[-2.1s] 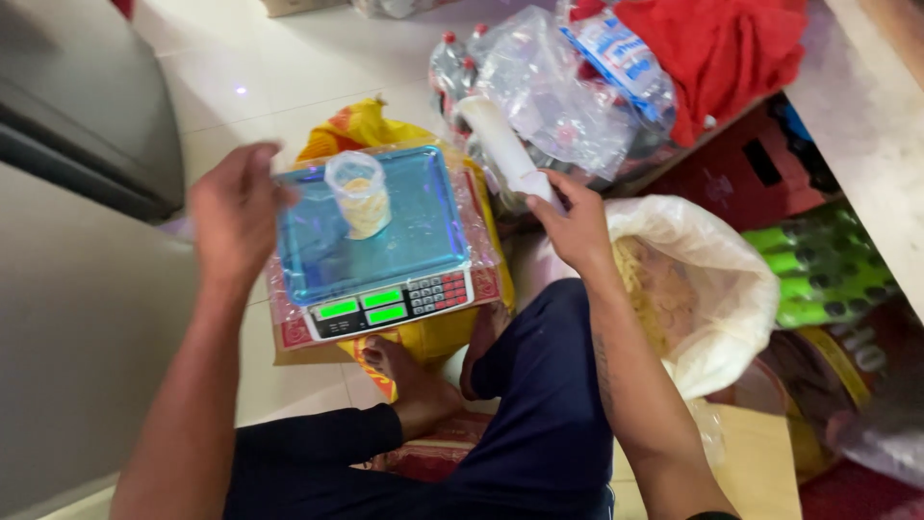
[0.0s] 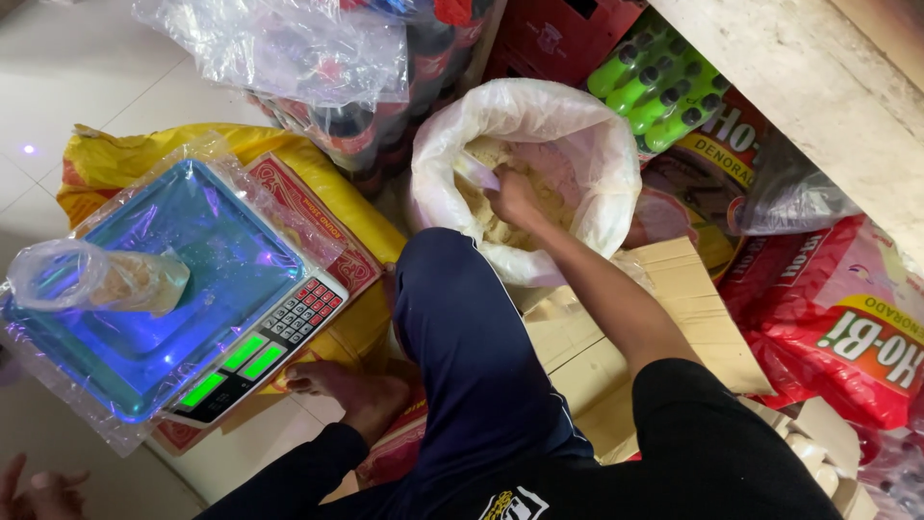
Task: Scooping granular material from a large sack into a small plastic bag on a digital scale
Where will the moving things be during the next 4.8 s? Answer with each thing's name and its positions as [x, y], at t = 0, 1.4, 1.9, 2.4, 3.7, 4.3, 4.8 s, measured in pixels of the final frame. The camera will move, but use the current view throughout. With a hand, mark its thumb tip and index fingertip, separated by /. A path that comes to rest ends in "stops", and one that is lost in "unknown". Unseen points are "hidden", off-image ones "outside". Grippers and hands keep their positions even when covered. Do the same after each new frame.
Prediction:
white plastic scoop: [478, 175] [469, 186] [489, 179] [511, 173] [283, 157] [117, 189] [106, 202]
small clear plastic bag: [108, 280] [108, 280] [108, 280] [108, 280] [88, 270] [64, 304] [61, 307]
right hand: [488, 193]/[493, 176] [470, 199]/[473, 180] [507, 206]/[515, 186] [526, 200]/[535, 177] [342, 178]/[320, 132] [180, 163]/[129, 137] [147, 168]/[97, 149]

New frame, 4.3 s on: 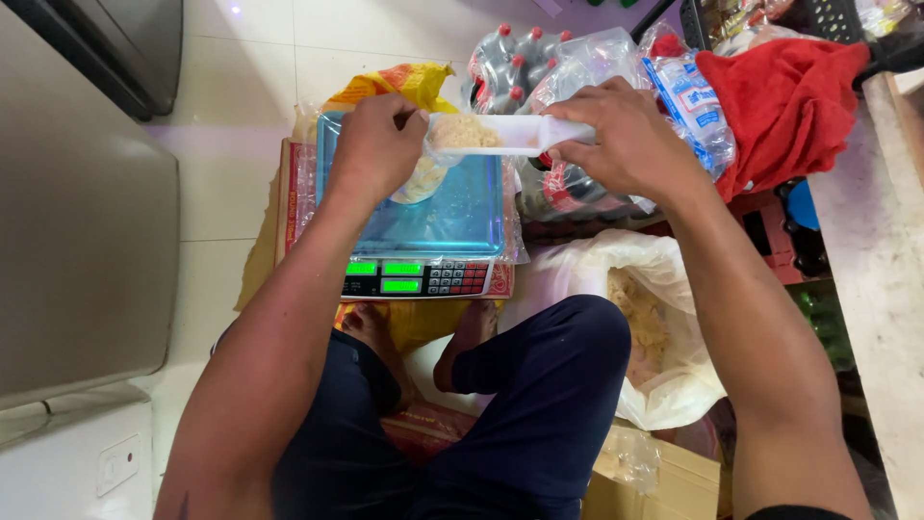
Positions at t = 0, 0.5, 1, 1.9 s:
white plastic scoop: [505, 136] [491, 136] [471, 134] [479, 116]
left hand: [419, 119]/[416, 133] [425, 124]/[427, 124] [425, 121]/[426, 110] [422, 115]/[421, 101]
right hand: [562, 156]/[549, 120] [541, 143]/[525, 110] [517, 107]/[523, 105] [526, 92]/[524, 74]

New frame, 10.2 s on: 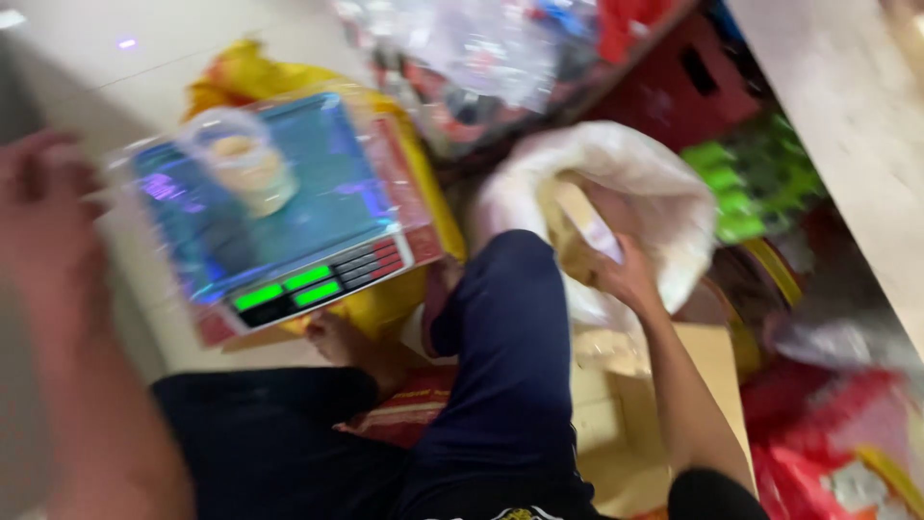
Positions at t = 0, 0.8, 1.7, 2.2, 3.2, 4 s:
white plastic scoop: [589, 221] [601, 209] [284, 129] [255, 131] [190, 139] [147, 135]
small clear plastic bag: [243, 162] [188, 182] [168, 201] [159, 207] stops
left hand: [57, 160]/[73, 140] [162, 139]/[166, 146] [175, 146]/[175, 137] [170, 144]/[174, 144] [162, 144]/[148, 108] [159, 141]/[146, 114]
right hand: [601, 259]/[607, 239] [613, 246]/[623, 226] [353, 142]/[326, 104] [312, 133]/[281, 99] [213, 80]/[217, 75] [177, 83]/[175, 72]

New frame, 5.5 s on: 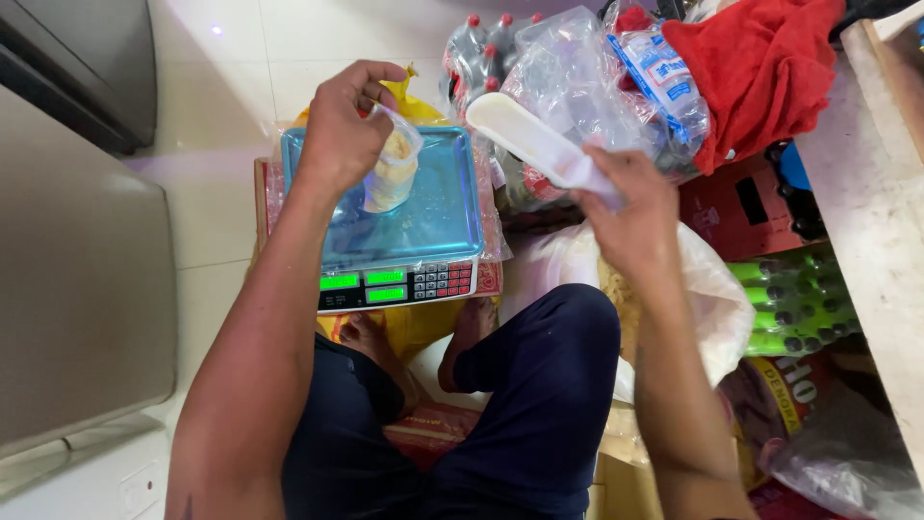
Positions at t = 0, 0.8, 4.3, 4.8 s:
white plastic scoop: [543, 147] [552, 171] [592, 274] [617, 286]
small clear plastic bag: [391, 163] hidden [363, 165] [363, 165]
left hand: [382, 128]/[404, 81] [423, 121]/[436, 88] unknown
right hand: [579, 198]/[585, 147] [558, 224]/[575, 190] [585, 289]/[597, 284] [620, 317]/[631, 306]

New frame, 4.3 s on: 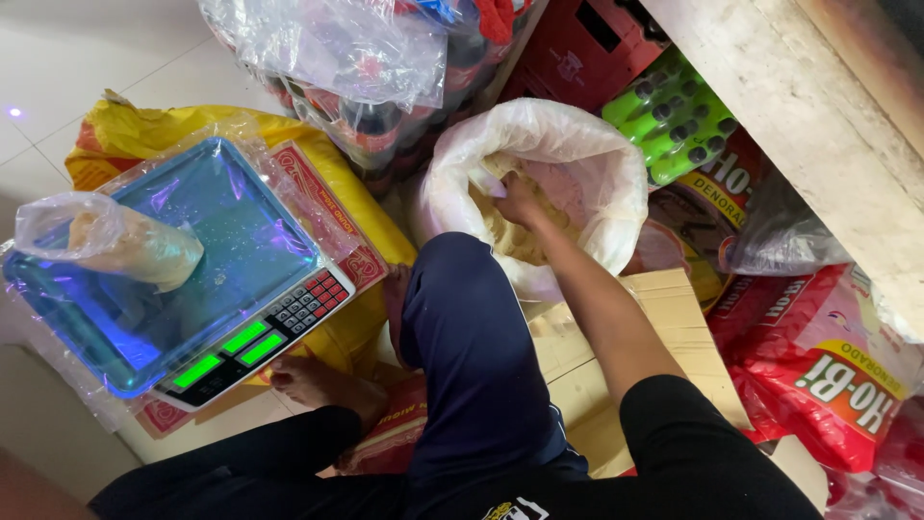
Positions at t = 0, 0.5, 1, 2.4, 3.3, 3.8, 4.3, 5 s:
white plastic scoop: [489, 182] [511, 186] [526, 188] [145, 167] [13, 195] outside outside outside
small clear plastic bag: [115, 238] [115, 238] [115, 238] [137, 235] [135, 236] [135, 241] [133, 241] [131, 230]
right hand: [489, 201]/[501, 189] [528, 215]/[535, 198] [546, 220]/[552, 196] [227, 163]/[180, 126] [27, 140]/[22, 124] [1, 152]/outside outside [4, 163]/outside

